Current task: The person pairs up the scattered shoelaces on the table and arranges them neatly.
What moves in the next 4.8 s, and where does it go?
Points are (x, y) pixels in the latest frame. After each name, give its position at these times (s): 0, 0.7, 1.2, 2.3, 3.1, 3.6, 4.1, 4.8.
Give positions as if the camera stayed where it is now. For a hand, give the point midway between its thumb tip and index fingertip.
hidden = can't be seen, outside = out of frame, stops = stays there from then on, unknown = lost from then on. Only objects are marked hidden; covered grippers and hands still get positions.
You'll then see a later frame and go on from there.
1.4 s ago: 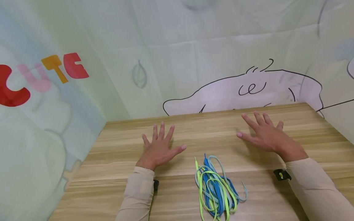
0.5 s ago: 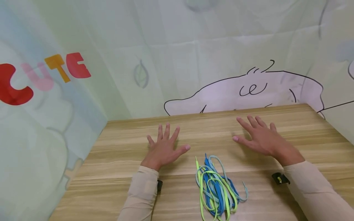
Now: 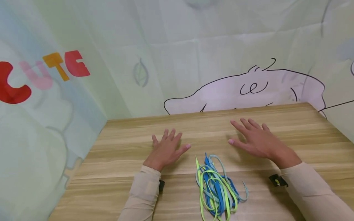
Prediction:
neon green shoelace: (222, 181) (222, 181) (222, 181) (222, 181) (228, 177) (232, 167) (229, 162) (226, 159)
neon green shoelace: (210, 193) (210, 193) (210, 193) (210, 193) (213, 190) (221, 185) (221, 181) (221, 181)
bunch of blue shoelaces: (220, 185) (220, 185) (220, 185) (220, 185) (220, 180) (224, 173) stops
left hand: (179, 138) (183, 143) (186, 147) (194, 151) (194, 151) (194, 152) (194, 152) (205, 154)
right hand: (223, 130) (220, 137) (217, 144) (203, 167) (211, 169) (219, 159) (220, 155) (214, 153)

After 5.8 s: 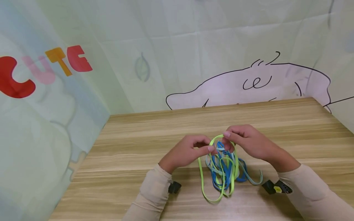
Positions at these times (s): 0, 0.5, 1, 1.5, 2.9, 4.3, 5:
neon green shoelace: (220, 136) (217, 132) (215, 131) (214, 131) (218, 124) (218, 120) (218, 119)
left hand: (207, 149) (200, 139) (196, 133) (192, 132) (184, 129) (180, 127) (177, 128)
right hand: (218, 139) (219, 137) (219, 135) (221, 136) (240, 127) (243, 119) (243, 116)

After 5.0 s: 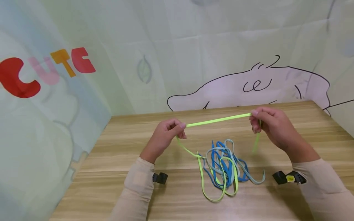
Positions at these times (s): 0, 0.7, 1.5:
left hand: (178, 129) (167, 126) (161, 123)
right hand: (243, 117) (249, 111) (261, 109)

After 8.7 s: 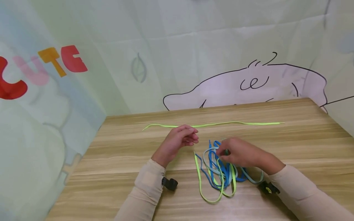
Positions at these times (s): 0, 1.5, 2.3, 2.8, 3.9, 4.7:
neon green shoelace: (222, 176) (215, 153) (214, 150) (213, 146) (210, 144) (206, 138)
left hand: (188, 130) (203, 142) (207, 148) (206, 149) (196, 142) (182, 134)
right hand: (211, 157) (207, 148) (207, 145) (208, 145) (210, 142) (213, 139)

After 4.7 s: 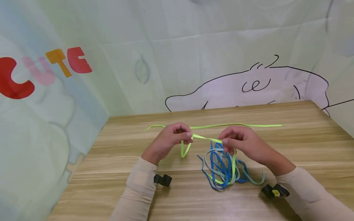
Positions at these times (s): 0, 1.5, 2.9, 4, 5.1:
neon green shoelace: (207, 139) (208, 131) (210, 127) (215, 118) (214, 115)
left hand: (184, 134) (178, 128) (176, 127) (177, 121) (171, 121)
right hand: (215, 140) (223, 133) (232, 125) (239, 115) (243, 110)

